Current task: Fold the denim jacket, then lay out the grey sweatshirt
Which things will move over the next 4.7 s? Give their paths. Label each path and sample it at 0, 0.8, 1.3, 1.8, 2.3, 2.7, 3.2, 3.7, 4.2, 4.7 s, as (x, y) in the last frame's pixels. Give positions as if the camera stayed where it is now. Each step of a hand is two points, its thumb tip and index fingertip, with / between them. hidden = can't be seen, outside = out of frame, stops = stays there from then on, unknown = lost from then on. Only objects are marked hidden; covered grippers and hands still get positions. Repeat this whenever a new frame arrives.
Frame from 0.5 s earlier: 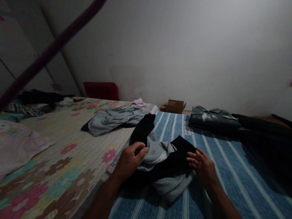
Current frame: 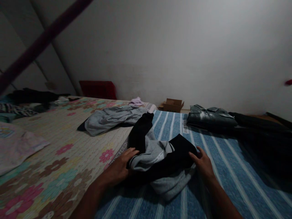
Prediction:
grey collared sweatshirt with black sleeves: (159, 159) (157, 159) (152, 162) (151, 158) (160, 161) (168, 166) (168, 169) (169, 157) (173, 155) (170, 153)
left hand: (136, 169)/(140, 153) (139, 134)/(136, 138) (153, 131)/(152, 136) unknown
right hand: (189, 153)/(195, 146) (205, 149)/(200, 143) (179, 158)/(176, 146) (154, 167)/(151, 159) (199, 153)/(206, 166) (230, 160)/(234, 166) (179, 152)/(182, 144) (201, 133)/(201, 134) (202, 134)/(204, 133) (178, 199)/(176, 191)

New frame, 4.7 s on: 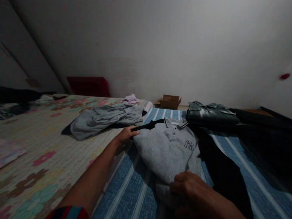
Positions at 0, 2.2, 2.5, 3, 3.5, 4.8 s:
grey collared sweatshirt with black sleeves: (170, 158) (163, 160) (161, 158) (162, 156) (165, 154) (163, 166)
left hand: (140, 132)/(141, 130) (140, 131)/(140, 130) (139, 134)/(138, 133) (141, 123)/(143, 122) (149, 124)/(151, 122) (120, 171)/(122, 162)
right hand: (181, 216)/(178, 205) (186, 132)/(185, 129) (179, 129)/(180, 132) (183, 124)/(183, 126) (185, 128)/(187, 121) outside

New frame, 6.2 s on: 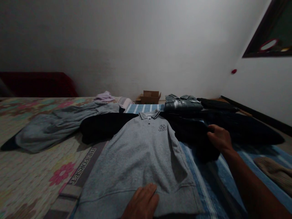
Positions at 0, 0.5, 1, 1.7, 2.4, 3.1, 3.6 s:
grey collared sweatshirt with black sleeves: (144, 158) (145, 160) (144, 162) (145, 164) stops
left hand: outside/(159, 200) (145, 211)/(159, 203) (143, 209)/(156, 206) (143, 210)/(156, 203) (140, 211)/(153, 201) (135, 216)/(146, 218) outside
right hand: (210, 133)/(207, 127) (187, 156)/(185, 153) outside/(186, 172) (184, 210)/(191, 174) (192, 201)/(192, 176) (210, 218)/(200, 213) outside/(206, 218)

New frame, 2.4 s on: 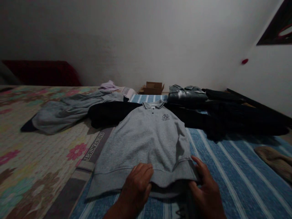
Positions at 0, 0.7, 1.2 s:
left hand: (144, 183)/(156, 176) (140, 187)/(149, 188) (134, 195)/(144, 192)
right hand: (190, 177)/(191, 158) (205, 191)/(197, 188) (209, 198)/(201, 192)

